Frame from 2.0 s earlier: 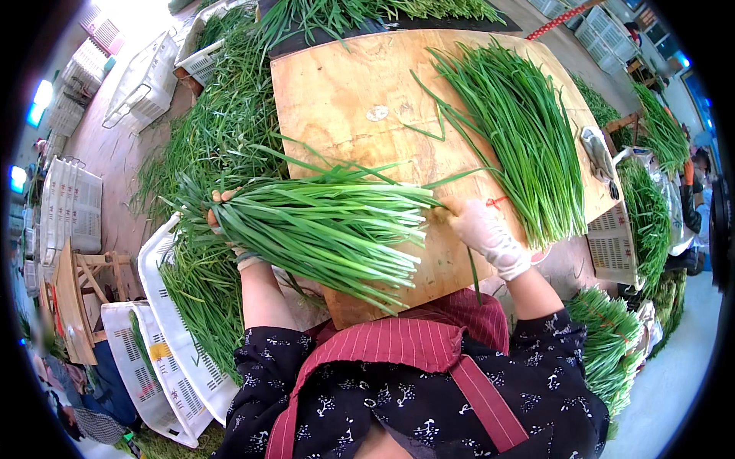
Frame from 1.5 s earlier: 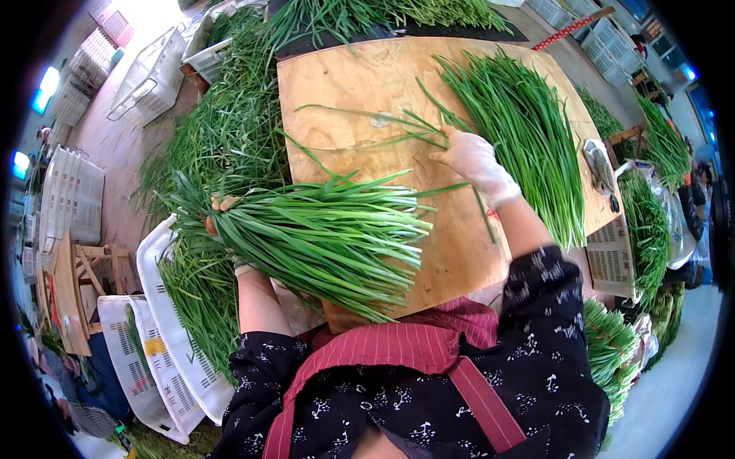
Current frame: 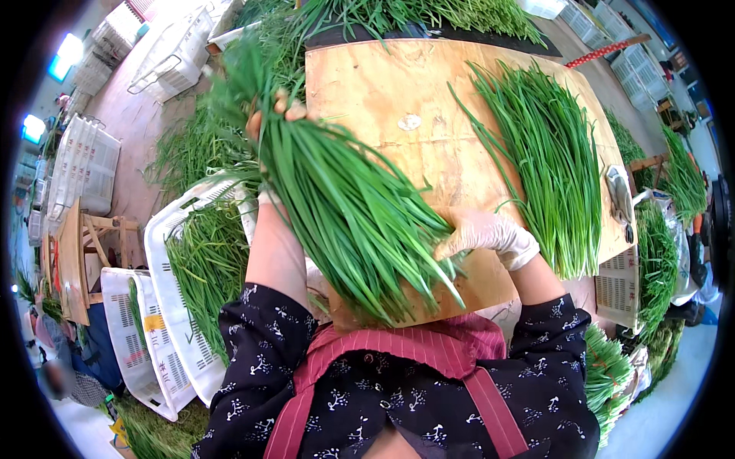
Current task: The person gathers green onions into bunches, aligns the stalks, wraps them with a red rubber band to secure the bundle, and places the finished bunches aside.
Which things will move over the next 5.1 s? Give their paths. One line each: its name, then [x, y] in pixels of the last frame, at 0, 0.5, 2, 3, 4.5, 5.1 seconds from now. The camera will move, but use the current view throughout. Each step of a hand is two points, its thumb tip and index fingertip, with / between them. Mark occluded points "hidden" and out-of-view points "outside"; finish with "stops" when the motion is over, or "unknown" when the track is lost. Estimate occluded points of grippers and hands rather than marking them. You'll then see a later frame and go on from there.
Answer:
handful of green onions: [339, 207] [398, 157] [390, 160] [191, 110] [229, 164] [218, 234]
left hand: [258, 115]/[284, 99] [270, 129]/[266, 124] [375, 221]/[381, 219] [162, 202]/[190, 163] [244, 212]/[281, 196] [189, 224]/[217, 183]
right hand: [432, 259]/[413, 222] [463, 191]/[466, 181] [382, 245]/[380, 239] [417, 170]/[424, 149] [301, 211]/[285, 181] [379, 317]/[372, 318]

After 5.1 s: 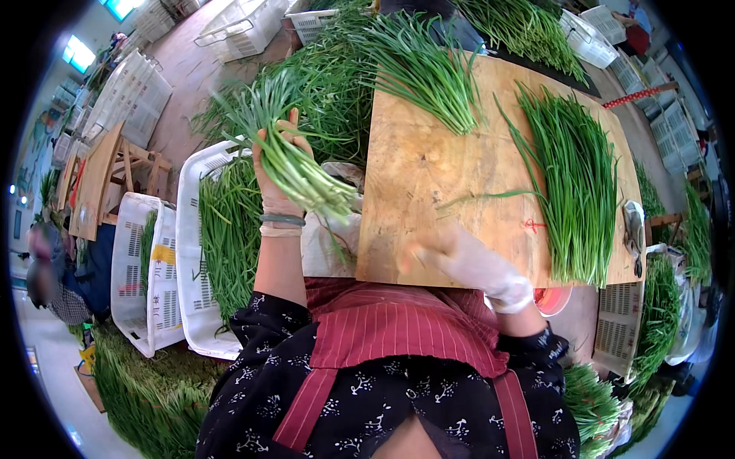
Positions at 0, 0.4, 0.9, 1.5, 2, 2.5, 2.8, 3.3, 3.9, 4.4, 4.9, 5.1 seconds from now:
handful of green onions: [281, 151] [288, 164] [295, 171] [328, 143] [397, 62] [412, 78] [366, 116] [374, 132] [394, 106] [334, 154] [315, 73] [341, 46]
left hand: [260, 133]/[295, 110] [258, 155]/[305, 119] [270, 163]/[310, 138] [322, 122]/[336, 122] [426, 92]/[395, 59] [436, 138]/[396, 89] [398, 121]/[400, 121] [400, 141]/[401, 143] [385, 152]/[399, 157] [371, 159]/[383, 156] [393, 120]/[372, 102] [414, 121]/[383, 95]
right hand: [414, 248]/[405, 252] [347, 167]/[339, 131] [372, 31]/[368, 26] [366, 156]/[389, 113] [390, 147]/[421, 71] [394, 153]/[410, 115] [405, 152]/[413, 125] [412, 177]/[417, 167] [439, 161]/[445, 127] [418, 203]/[394, 171] [391, 189]/[423, 143] [381, 169]/[414, 144]

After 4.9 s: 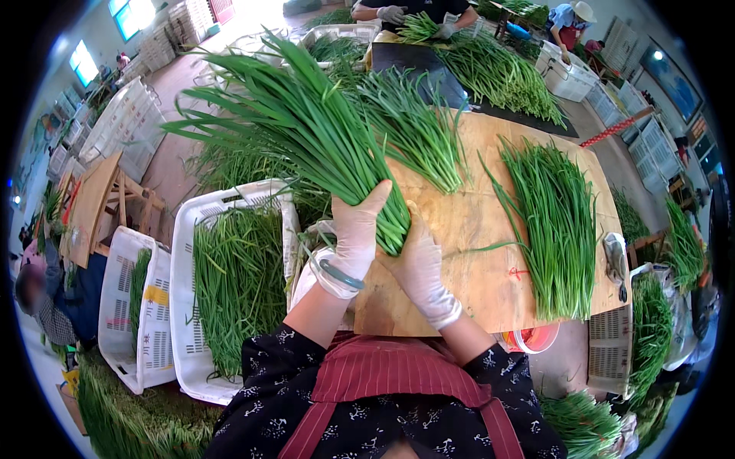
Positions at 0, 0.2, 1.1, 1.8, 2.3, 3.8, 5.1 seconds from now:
handful of green onions: [316, 138] [341, 111] [375, 113] [357, 204] [308, 219] [258, 251] [251, 263]
left hand: [389, 187]/[369, 168] [407, 188]/[379, 162] [432, 169]/[410, 145] [388, 269]/[396, 254] [338, 299]/[341, 278] [275, 356]/[281, 352] [271, 361]/[279, 349]
right hand: [384, 249]/[415, 206] [375, 231]/[406, 206] [407, 213]/[427, 184] [378, 298]/[400, 253] [346, 332]/[340, 271] [317, 226]/[298, 217] [268, 229]/[267, 228]

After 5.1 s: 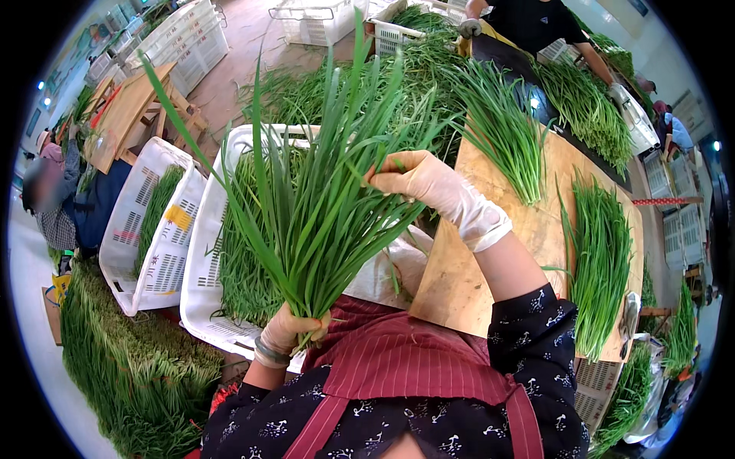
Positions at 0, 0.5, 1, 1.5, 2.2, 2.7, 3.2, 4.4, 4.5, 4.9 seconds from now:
handful of green onions: [322, 212] [309, 206] [300, 198] [363, 119] [449, 188] [453, 184] [448, 192] [555, 226] [567, 232] [635, 241]
left hand: [317, 325]/[325, 312] [319, 303]/[324, 293] [306, 290]/[313, 286] [422, 172]/[429, 177] [463, 241]/[468, 241] [452, 246]/[457, 238] [466, 265]/[472, 266] [546, 242]/[552, 237] [562, 242]/[565, 243] [639, 241]/[637, 240]
right hand: [373, 184]/[366, 182] [356, 184]/[364, 177] [429, 82]/[430, 50] [435, 156]/[424, 189] [457, 279]/[469, 239] [444, 285]/[460, 239] [447, 267]/[458, 246] [535, 318]/[557, 287] [546, 320]/[569, 292] [595, 310]/[632, 291]

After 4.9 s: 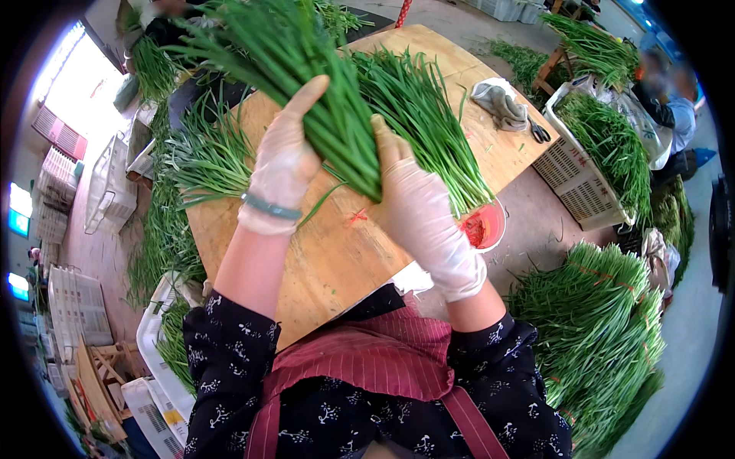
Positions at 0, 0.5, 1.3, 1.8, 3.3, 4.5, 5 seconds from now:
handful of green onions: [310, 92] [318, 122] [357, 137] [363, 148] hidden hidden hidden
large bunch of green onions: [419, 120] [419, 120] [419, 120] [419, 120] [378, 123] [389, 142] [389, 142]
red band: [357, 216] [357, 216] [357, 216] [357, 216] hidden [347, 174] [340, 175]
left hand: [315, 84]/[332, 79] [315, 149]/[346, 145] [386, 129]/[375, 145] [394, 180]/[384, 182] [403, 192]/[394, 178] [349, 181]/[351, 180] [342, 180]/[344, 178]
right hand: [377, 193]/[388, 120] [368, 205]/[377, 146] [394, 202]/[417, 141] [394, 196]/[419, 144] [362, 187]/[357, 187] [473, 115]/[469, 107] [470, 152]/[471, 151]

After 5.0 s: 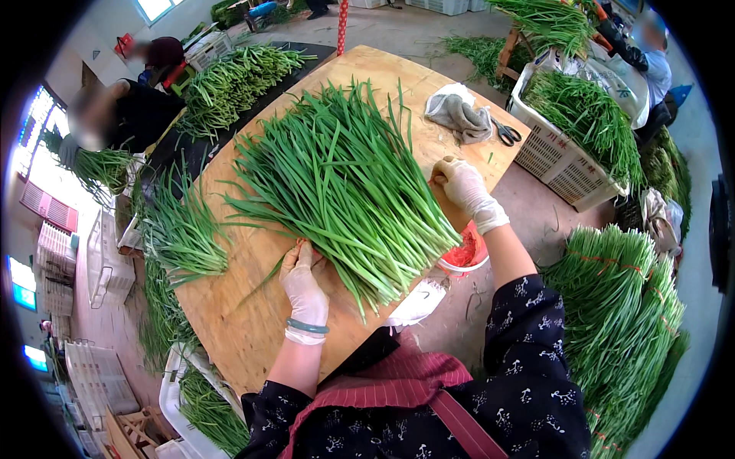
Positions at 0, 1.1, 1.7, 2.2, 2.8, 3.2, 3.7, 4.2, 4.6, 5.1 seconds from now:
large bunch of green onions: [345, 193] [338, 190] [297, 208] [296, 224] [278, 223] [277, 220] [278, 223] [273, 225] [300, 231] [287, 246]
red band: [301, 241] [417, 170] [277, 244] [266, 254] [254, 265] [256, 267] [253, 264] [288, 265] [316, 264] [293, 275]
left hand: [305, 244]/[306, 242] [303, 240]/[307, 237] [267, 241]/[264, 242] [250, 262]/[253, 260] [263, 264]/[260, 265] [266, 269]/[262, 267] [262, 263]/[262, 260] [275, 273]/[268, 270] [294, 289]/[275, 263] [290, 280]/[278, 258]
right hand: [436, 178]/[437, 175] [412, 180]/[411, 183] [304, 247]/[301, 241] [281, 290]/[275, 284] [280, 258]/[266, 252] [273, 264]/[269, 260] [273, 263]/[266, 261] [280, 271]/[284, 258] [341, 255]/[346, 260] [324, 243]/[331, 251]

